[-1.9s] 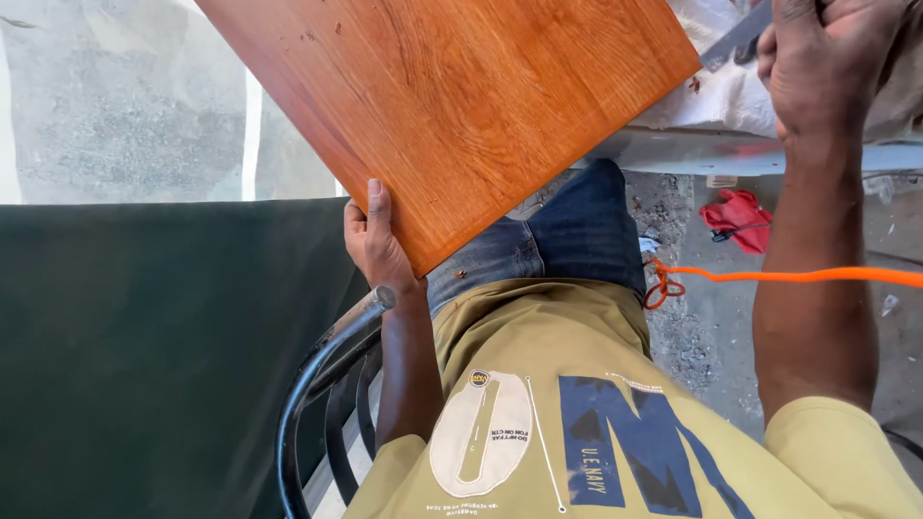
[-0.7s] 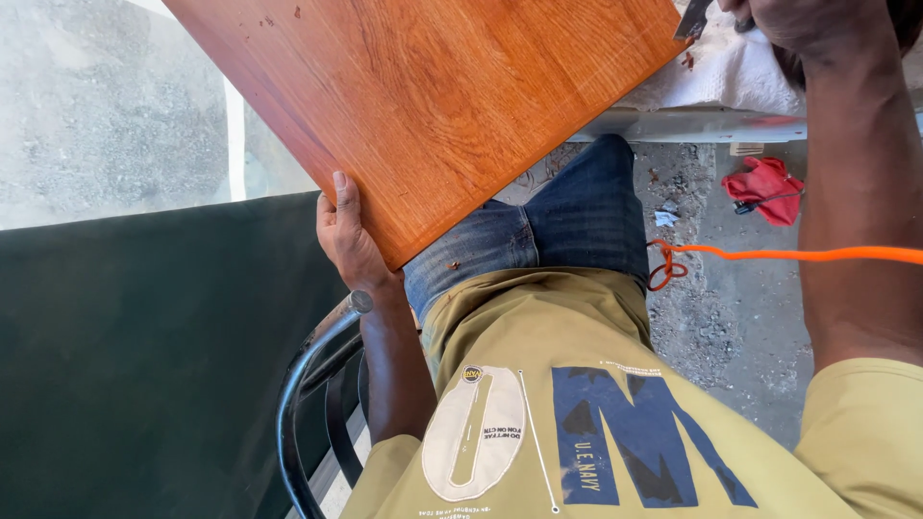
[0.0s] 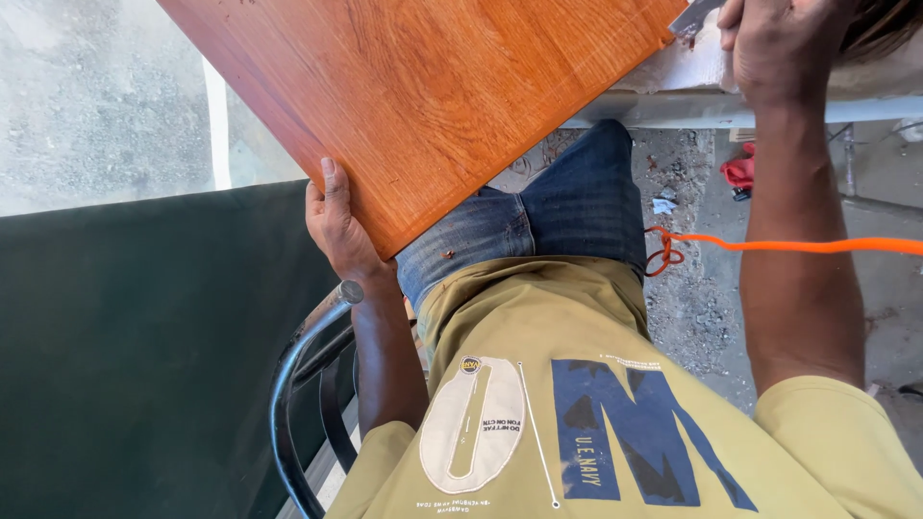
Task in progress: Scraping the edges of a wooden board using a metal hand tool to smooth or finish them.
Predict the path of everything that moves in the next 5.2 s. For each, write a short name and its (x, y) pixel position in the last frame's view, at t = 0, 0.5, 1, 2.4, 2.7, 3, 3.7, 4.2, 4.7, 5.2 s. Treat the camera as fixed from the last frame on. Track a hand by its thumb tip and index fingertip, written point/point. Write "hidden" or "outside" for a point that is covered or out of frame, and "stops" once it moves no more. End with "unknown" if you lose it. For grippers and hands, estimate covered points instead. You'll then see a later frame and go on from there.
orange-brown wooden board: (418, 79) (419, 89) (426, 96) (428, 109) (434, 121) (437, 132) stops
flat metal scraper with hooked end: (704, 7) outside (717, 8) (684, 30) (625, 70) (534, 133) (718, 21) (711, 20) (704, 16) (672, 34)
right hand: outside/(729, 28) outside outside/(801, 8) (701, 9)/(699, 49) (599, 76)/(589, 93) (501, 145)/(497, 153) (731, 6)/(741, 40) (709, 10)/(722, 40) (701, 5)/(720, 32) (653, 32)/(674, 55)

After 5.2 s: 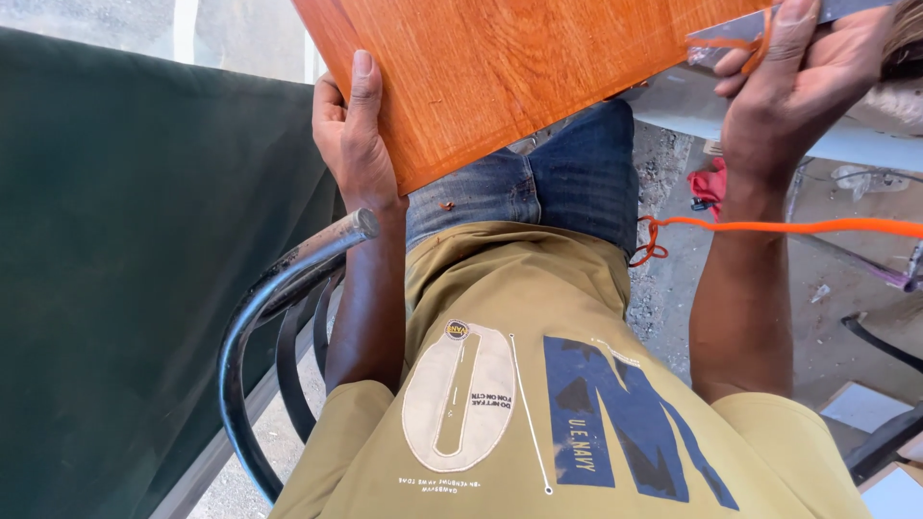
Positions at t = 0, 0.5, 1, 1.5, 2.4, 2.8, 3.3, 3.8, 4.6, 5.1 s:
orange-brown wooden board: (505, 55) (505, 57) (506, 61) (517, 59) (513, 66) (514, 65) (515, 68) (512, 68) (514, 71) (526, 60)
flat metal scraper with hooked end: (815, 12) (823, 19) (788, 34) (773, 51) (803, 40) (822, 27) (822, 21) (808, 21) (813, 20) (788, 50)
left hand: (364, 66)/(369, 65) (366, 65)/(370, 64) (366, 66)/(372, 68) (365, 68)/(370, 67) (362, 66)/(368, 68) (364, 65)/(369, 66) (363, 67)/(370, 69) (365, 67)/(371, 69) (363, 67)/(369, 68) (408, 75)/(341, 42)
right hand: (800, 2)/(799, 38) (815, 10)/(810, 39) (763, 29)/(758, 43) (748, 43)/(735, 60) (792, 27)/(788, 33) (804, 18)/(800, 36) (814, 10)/(802, 56) (796, 11)/(791, 49) (812, 10)/(816, 62) (775, 45)/(754, 56)

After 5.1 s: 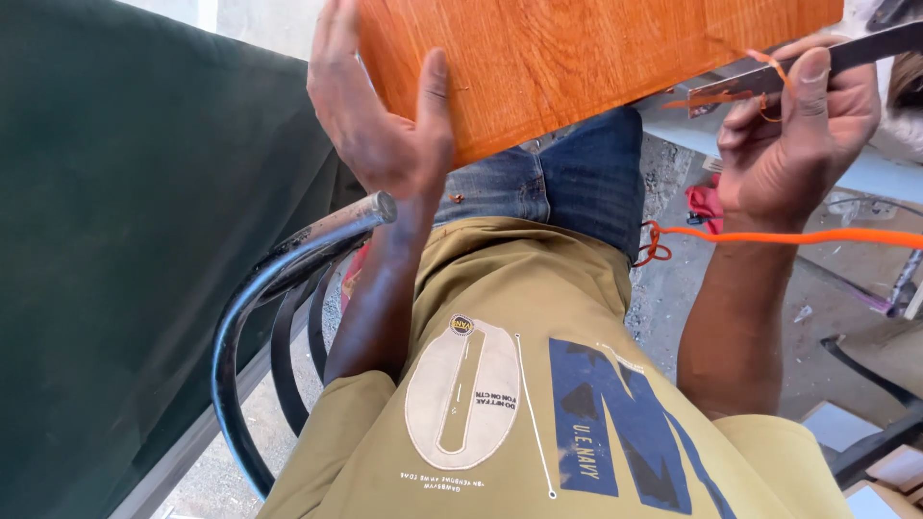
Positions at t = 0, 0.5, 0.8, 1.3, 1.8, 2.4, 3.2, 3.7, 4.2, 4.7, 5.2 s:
orange-brown wooden board: (555, 52) (525, 65) (525, 65) (525, 65) (525, 65) (525, 65) (525, 65) (525, 65) (525, 65) (525, 65) (534, 72)
flat metal scraper with hooked end: (825, 61) (815, 148) (848, 150) (822, 181) (871, 55) (783, 45) (759, 40) (761, 32) (684, 67) (692, 67) (665, 80)
left hand: (436, 57)/(369, 17) (661, 167)/(665, 177) (635, 158)/(637, 192) (678, 193)/(684, 191) (628, 167)/(613, 195) (630, 182)/(575, 212) (577, 170)/(549, 201) (576, 169)/(548, 200) (586, 173)/(557, 199) (491, 174)/(487, 193) (436, 141)/(431, 130)
right hand: (814, 53)/(787, 65) (807, 139)/(769, 133) (856, 151)/(812, 154) (786, 183)/(759, 172) (871, 40)/(832, 65) (760, 39)/(727, 57) (737, 34)/(707, 53) (753, 15)/(731, 48) (650, 71)/(631, 81) (656, 68)/(633, 82) (626, 81)/(607, 93)

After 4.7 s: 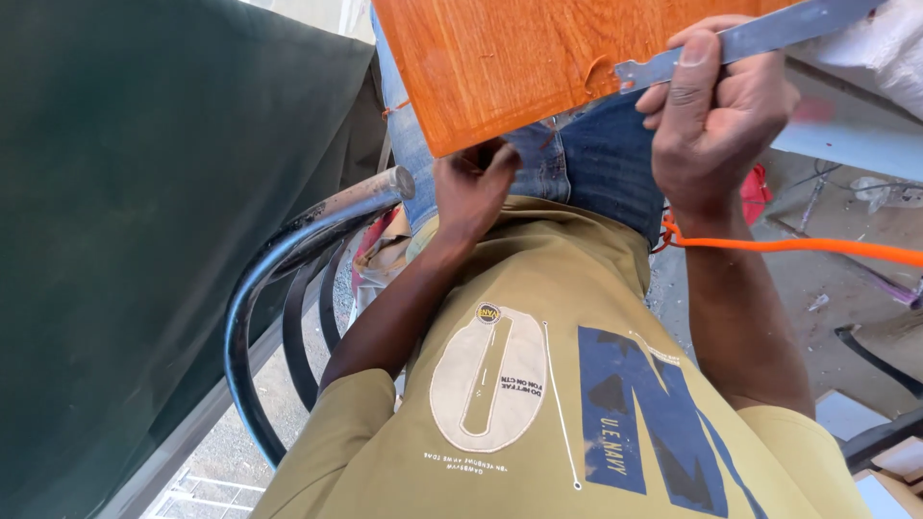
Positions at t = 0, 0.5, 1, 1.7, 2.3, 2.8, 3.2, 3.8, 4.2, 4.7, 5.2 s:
orange-brown wooden board: (555, 43) (569, 41) (579, 41) (560, 49) (568, 57) (566, 61) (569, 54) (562, 57) (559, 50) stops
flat metal scraper with hooked end: (750, 37) (717, 51) (640, 75) (686, 74) (667, 89) (587, 106) (689, 81) (607, 92) (618, 83) (646, 63) (622, 75)
left hand: (513, 154)/(507, 174) (456, 118)/(450, 106) (426, 60)/(442, 43) (428, 67)/(442, 57) (431, 68)/(441, 52) stops
right hand: (709, 37)/(679, 54) (675, 52)/(649, 66) (593, 75)/(576, 89) (634, 74)/(616, 94) (617, 83)/(599, 94) (541, 111)/(527, 119) (652, 74)/(618, 94) (563, 96)/(551, 106) (567, 88)/(556, 98) (598, 65)/(578, 90) (563, 75)/(556, 87)

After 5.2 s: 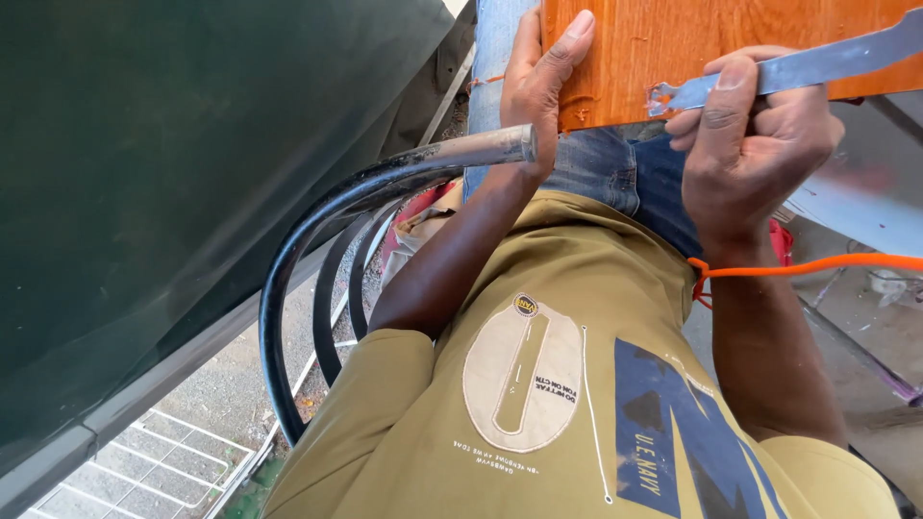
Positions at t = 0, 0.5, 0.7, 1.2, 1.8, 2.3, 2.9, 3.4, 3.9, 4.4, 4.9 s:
orange-brown wooden board: (728, 32) (723, 37) (722, 33) (713, 41) (707, 43) outside stops
flat metal scraper with hooked end: (793, 71) (751, 84) (776, 82) (761, 93) (698, 95) (703, 117) outside outside outside outside outside
left hand: (580, 21)/(583, 10) (581, 21)/outside (578, 22)/(580, 5) (581, 27)/outside (571, 26)/outside (520, 29)/(579, 25) (498, 60)/(500, 46) (761, 206)/(781, 173) (787, 212)/(710, 200) (797, 295)/(735, 304) (876, 196)/outside
right hand: (730, 58)/(705, 72) (696, 77)/(676, 95) (713, 76)/(689, 92) (702, 86)/(677, 98) (646, 93)/(625, 101) (653, 111)/(625, 119) outside/(908, 96) outside outside (653, 199)/(644, 168) (878, 236)/(864, 240)

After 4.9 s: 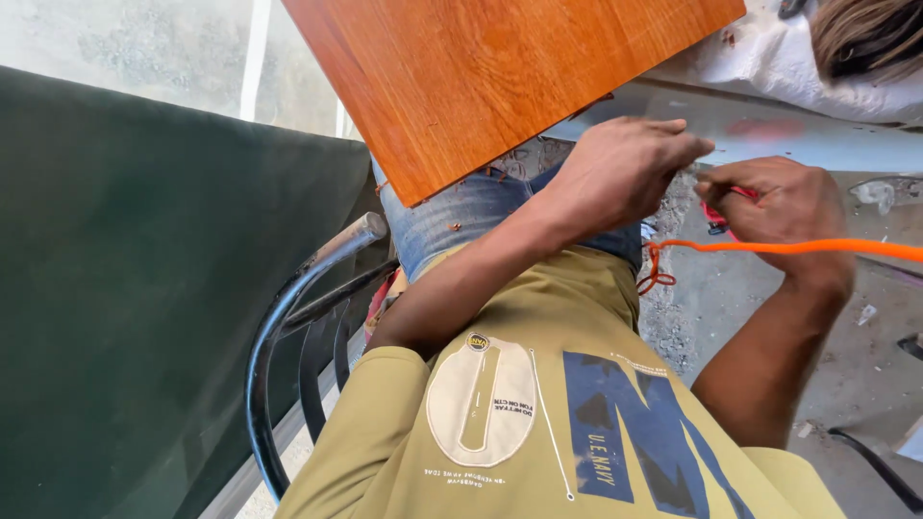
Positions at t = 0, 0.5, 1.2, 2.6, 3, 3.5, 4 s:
flat metal scraper with hooked end: (809, 142) (819, 158) (840, 145) (712, 30) (698, 34) (684, 39) (680, 42)
left hand: (665, 165)/(705, 150) (740, 20)/outside (731, 172)/(731, 156) (620, 144)/(599, 183) (623, 146)/(602, 185) stops
right hand: (710, 187)/(706, 194) (794, 142)/(774, 137) (824, 129)/(767, 133) outside/(706, 64) (704, 0)/(702, 71) (695, 7)/(695, 62) (688, 4)/(689, 70)

